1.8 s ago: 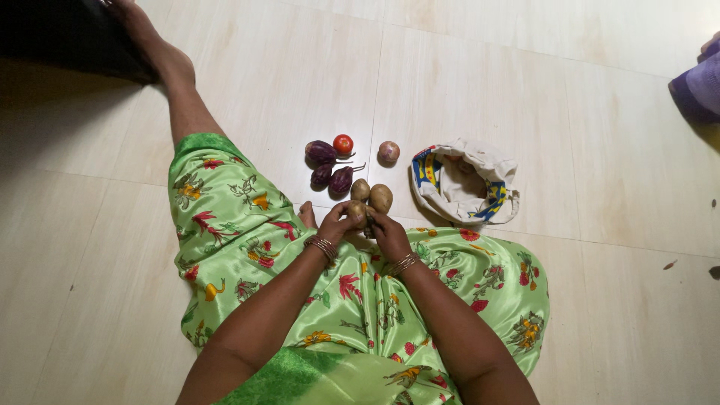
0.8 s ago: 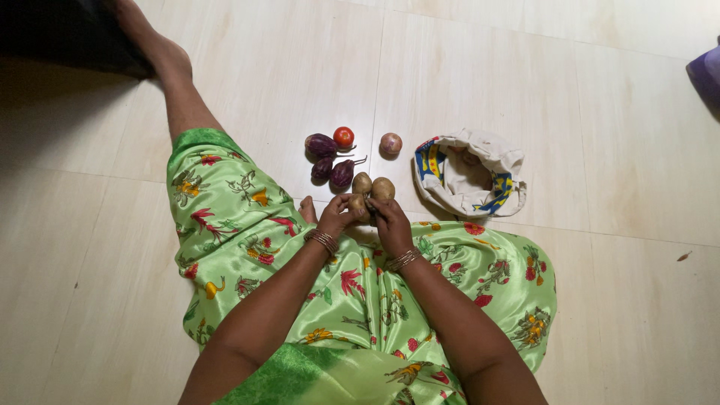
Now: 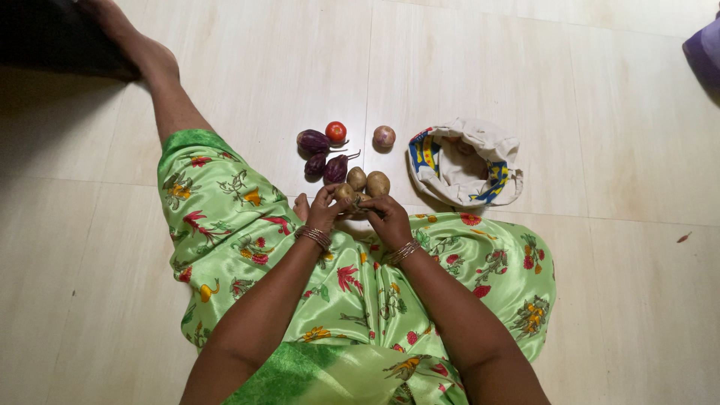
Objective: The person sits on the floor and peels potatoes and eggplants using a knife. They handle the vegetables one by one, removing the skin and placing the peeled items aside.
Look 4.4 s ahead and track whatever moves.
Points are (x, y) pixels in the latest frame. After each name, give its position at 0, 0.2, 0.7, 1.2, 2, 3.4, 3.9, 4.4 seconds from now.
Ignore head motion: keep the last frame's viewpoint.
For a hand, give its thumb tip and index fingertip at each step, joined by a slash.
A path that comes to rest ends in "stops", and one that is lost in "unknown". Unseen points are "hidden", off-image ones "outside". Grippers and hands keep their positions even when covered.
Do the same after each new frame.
brown potato: (345, 197) (352, 203) (351, 201) (354, 204) (342, 201) (359, 211) stops
small dark checkered cloth: (360, 204) (365, 202) (364, 202) (366, 202) (356, 202) (375, 204) (368, 203) (373, 208)
left hand: (348, 200)/(341, 187) (355, 206)/(349, 194) (353, 204)/(347, 193) (354, 205)/(352, 195) (341, 197)/(338, 196) (356, 204)/(362, 199) (355, 206)/(359, 202) (356, 211)/(361, 206)
right hand: (367, 213)/(362, 203) (370, 208)/(366, 197) (369, 209)/(365, 200) (370, 209)/(366, 194) (365, 212)/(358, 197) (373, 206)/(373, 189) (372, 204)/(369, 195) (372, 210)/(368, 201)

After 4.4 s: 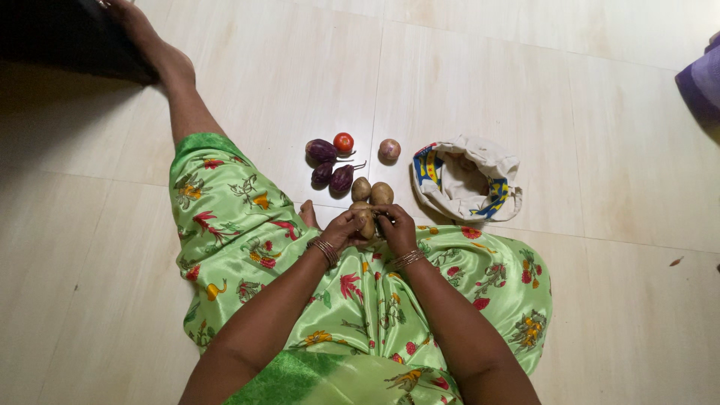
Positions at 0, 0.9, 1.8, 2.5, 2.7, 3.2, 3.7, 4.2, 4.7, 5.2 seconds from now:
brown potato: (363, 220) (357, 199) (362, 189) (364, 202) (369, 186) (355, 164) (353, 158) (357, 162) (362, 164) (364, 162)
small dark checkered cloth: (379, 216) (369, 211) (370, 189) (384, 209) (390, 204) (392, 198) (390, 187) (386, 169) (371, 173) (373, 167)
left hand: (362, 217)/(366, 213) (352, 195)/(358, 187) (356, 182)/(362, 183) (360, 194)/(363, 194) (369, 179)/(372, 176) (359, 153)/(358, 155) (362, 156)/(358, 147) (366, 156)/(363, 153) stops
right hand: (379, 218)/(375, 209) (372, 208)/(365, 201) (380, 202)/(374, 196) (387, 209)/(380, 204) (396, 204)/(389, 200) (400, 202)/(394, 197) (401, 189)/(397, 180) (394, 173)/(397, 159) (374, 178)/(370, 168) (376, 174)/(374, 159)

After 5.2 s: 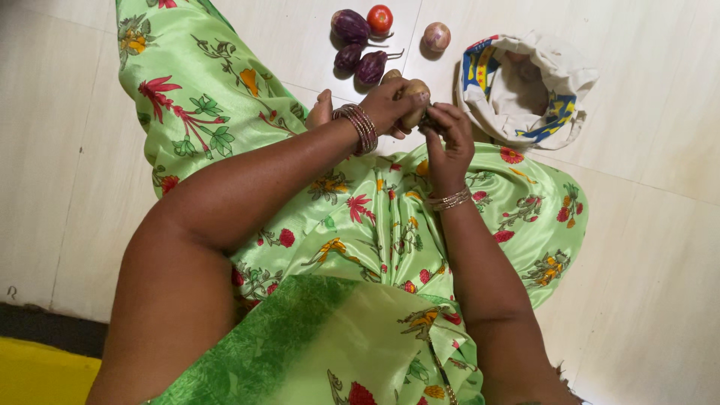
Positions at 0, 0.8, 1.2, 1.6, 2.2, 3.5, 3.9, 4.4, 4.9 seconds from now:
brown potato: (413, 106) (413, 105) (411, 110) (414, 106) (410, 104) (417, 119) (420, 116) (417, 122) (413, 124)
left hand: (425, 95)/(418, 93) (421, 95)/(417, 93) (421, 101)/(417, 98) (423, 96)/(418, 94) (420, 95)/(414, 93) (428, 111)/(425, 105) (432, 112)/(424, 103) (428, 117)/(420, 108) (423, 121)/(417, 113)

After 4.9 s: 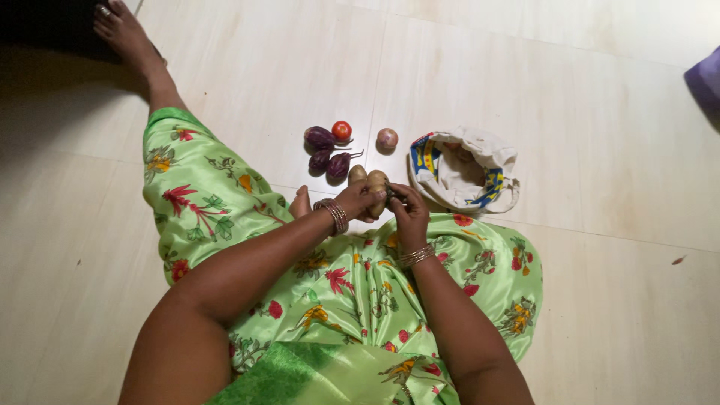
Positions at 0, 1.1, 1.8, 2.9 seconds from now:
small dark checkered cloth: (390, 195) (386, 203) (374, 209) (380, 214)
left hand: (383, 193)/(380, 190) (376, 202)/(370, 192) (371, 193)/(359, 182) (378, 206)/(370, 184)
right hand: (392, 200)/(392, 186) (385, 204)/(385, 191) (374, 209)/(375, 195) (378, 209)/(377, 196)

